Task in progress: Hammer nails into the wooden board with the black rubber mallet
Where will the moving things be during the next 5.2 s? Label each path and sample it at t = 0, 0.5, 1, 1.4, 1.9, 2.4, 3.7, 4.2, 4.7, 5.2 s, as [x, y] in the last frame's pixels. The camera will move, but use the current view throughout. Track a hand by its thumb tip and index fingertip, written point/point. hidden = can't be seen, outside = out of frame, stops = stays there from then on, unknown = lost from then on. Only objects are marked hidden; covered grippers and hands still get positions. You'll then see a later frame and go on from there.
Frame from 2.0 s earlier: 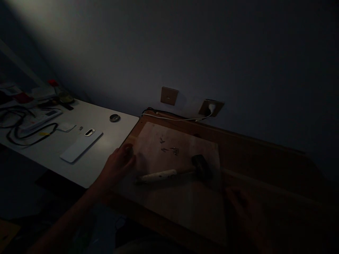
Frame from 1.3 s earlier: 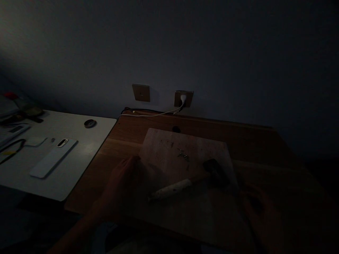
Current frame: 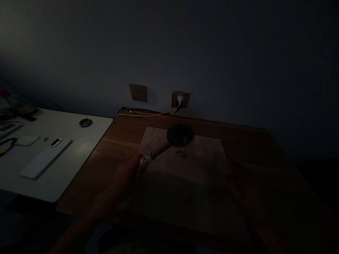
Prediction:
black rubber mallet: [161, 149] [119, 138] [127, 147] [134, 149] [135, 149] [139, 150] [193, 140] [199, 145] stops
small metal nail: hidden hidden [184, 141] [185, 142] [184, 149] [209, 145] hidden hidden hidden hidden
left hand: [144, 161]/[144, 166] [119, 158]/[113, 172] [123, 164]/[119, 176] [127, 165]/[124, 175] [128, 165]/[124, 175] [129, 166]/[126, 175] [175, 151]/[165, 157] [182, 152]/[171, 151] [177, 152]/[171, 150] [180, 153]/[172, 153]
right hand: [227, 171]/[225, 168] [177, 138]/[174, 139] [187, 138]/[184, 140] [186, 143]/[184, 144] [190, 153]/[184, 151] [208, 146]/[208, 142] [205, 146]/[206, 143] [205, 150]/[206, 148] [207, 147]/[206, 137] unknown

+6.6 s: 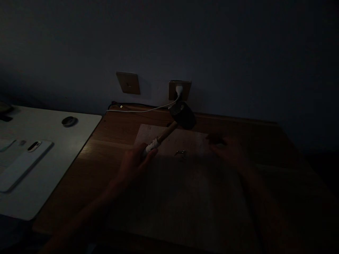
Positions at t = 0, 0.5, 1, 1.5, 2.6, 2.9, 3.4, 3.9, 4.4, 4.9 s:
black rubber mallet: [167, 133] [166, 131] [168, 132] [169, 133] [170, 134] [170, 134] [170, 136] [183, 141] [184, 146] [169, 133]
small metal nail: [208, 141] [200, 141] [201, 144] [200, 145] [203, 144] [203, 145] [201, 144] hidden hidden hidden
left hand: [155, 150]/[148, 157] [154, 149]/[148, 157] [155, 150]/[149, 157] [156, 150]/[149, 157] [156, 151]/[150, 157] [157, 151]/[150, 158] [157, 152]/[150, 158] [167, 153]/[161, 157] [164, 157]/[161, 157] [160, 150]/[152, 158]
right hand: [210, 142]/[205, 140] [204, 146]/[196, 140] [202, 145]/[195, 140] [203, 146]/[196, 144] [203, 144]/[201, 144] [204, 145]/[201, 145] [203, 145]/[198, 143] [200, 144]/[201, 136] [198, 146]/[204, 131] [187, 150]/[182, 148]

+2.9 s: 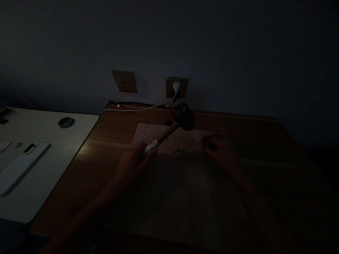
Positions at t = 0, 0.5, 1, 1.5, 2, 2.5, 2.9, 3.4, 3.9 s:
black rubber mallet: [168, 133] [168, 134] [181, 139] [182, 144] [167, 132] [169, 132] [168, 131] [172, 135] [174, 142]
small metal nail: hidden hidden hidden hidden [183, 147] [196, 136] [193, 140] [192, 142] [193, 143]
left hand: [154, 150]/[148, 157] [155, 150]/[149, 158] [166, 152]/[159, 156] [162, 156]/[160, 156] [158, 149]/[151, 157] [157, 150]/[151, 158] [156, 150]/[150, 158] [159, 152]/[153, 159] [159, 157]/[155, 161]
right hand: [203, 143]/[200, 143] [202, 143]/[197, 141] [199, 142]/[200, 133] [197, 144]/[202, 128] [186, 148]/[181, 147] [196, 137]/[190, 136] [192, 141]/[186, 139] [190, 140]/[189, 138] [191, 142]/[198, 118]

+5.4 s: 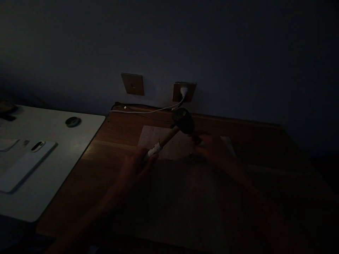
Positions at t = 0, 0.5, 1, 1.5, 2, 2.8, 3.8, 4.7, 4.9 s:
black rubber mallet: [168, 138] [169, 138] [167, 138] [174, 147] [167, 143] [147, 135] [156, 140] [158, 144] [152, 142]
small metal nail: hidden hidden hidden hidden [191, 157] [179, 134] [181, 141] [180, 142] hidden
left hand: [155, 155]/[151, 161] [156, 155]/[152, 161] [155, 155]/[150, 160] [152, 162]/[151, 161] [150, 160]/[146, 161] [137, 152]/[135, 161] [143, 156]/[140, 160] [142, 159]/[140, 162] [139, 158]/[136, 163]
right hand: [195, 143]/[187, 139] [190, 143]/[185, 142] [189, 142]/[185, 140] [191, 147]/[190, 132] [193, 158]/[187, 153] [182, 139]/[177, 137] [180, 142]/[176, 134] [194, 161]/[188, 158] [193, 160]/[187, 158]

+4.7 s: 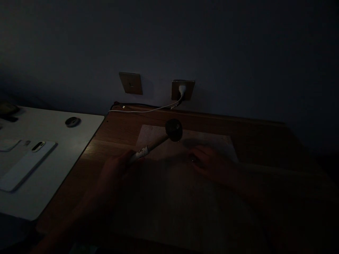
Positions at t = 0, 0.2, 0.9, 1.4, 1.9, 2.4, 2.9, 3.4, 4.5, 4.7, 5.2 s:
black rubber mallet: [157, 143] [151, 142] [143, 142] [146, 141] [155, 143] [149, 141] [141, 143] [139, 143] [149, 145] [149, 144] [138, 143]
small metal nail: [193, 160] [189, 156] [170, 136] [173, 138] stops
small metal nail: [184, 163] [184, 163] [184, 163] [184, 163] [184, 163] [183, 159] [165, 139] [164, 139] hidden hidden [166, 139]
left hand: [140, 159]/[138, 162] [137, 158]/[134, 163] [128, 158]/[125, 165] [130, 159]/[127, 167] [134, 161]/[134, 161] [133, 159]/[130, 165] [127, 159]/[124, 168] [125, 160]/[122, 168] [131, 163]/[130, 165] [132, 162]/[130, 166] [125, 162]/[121, 170]
right hand: [193, 161]/[187, 158] [192, 159]/[185, 158] [175, 143]/[166, 137] [171, 141]/[166, 132] [184, 144]/[180, 128] [185, 161]/[176, 158] [168, 141]/[165, 138] [168, 142]/[163, 139] [177, 141]/[172, 122] [174, 147]/[168, 141] [169, 163]/[162, 163]

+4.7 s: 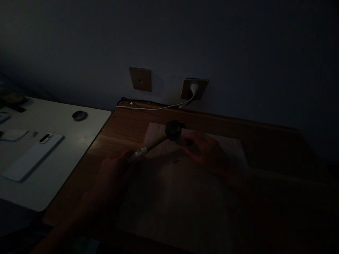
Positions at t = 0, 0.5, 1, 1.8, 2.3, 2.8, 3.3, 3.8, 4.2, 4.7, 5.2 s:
wooden board: [188, 179] [188, 179] [188, 179] [188, 179] [188, 179] [188, 179] [188, 179] [188, 179] [187, 179] [246, 183] [278, 192]
black rubber mallet: [156, 143] [144, 140] [137, 143] [140, 141] [143, 141] [148, 142] [189, 170] [195, 179] stops
small metal nail: [176, 162] [171, 158] [165, 138] stops
left hand: [139, 160]/[136, 163] [132, 160]/[128, 167] [121, 162]/[119, 168] [123, 162]/[121, 168] [129, 160]/[126, 166] [133, 159]/[131, 164] [150, 191]/[163, 175] [160, 201]/[174, 184] [136, 179]/[139, 162] [196, 198]/[205, 176] [228, 217]/[239, 204]
right hand: [183, 147]/[177, 141] [175, 163]/[168, 162] [167, 139]/[165, 139] [167, 138]/[161, 134] [166, 137]/[161, 131] [175, 140]/[174, 116] [237, 151]/[246, 137] [252, 186]/[253, 176] [246, 197]/[243, 184] [312, 208]/[302, 198] unknown

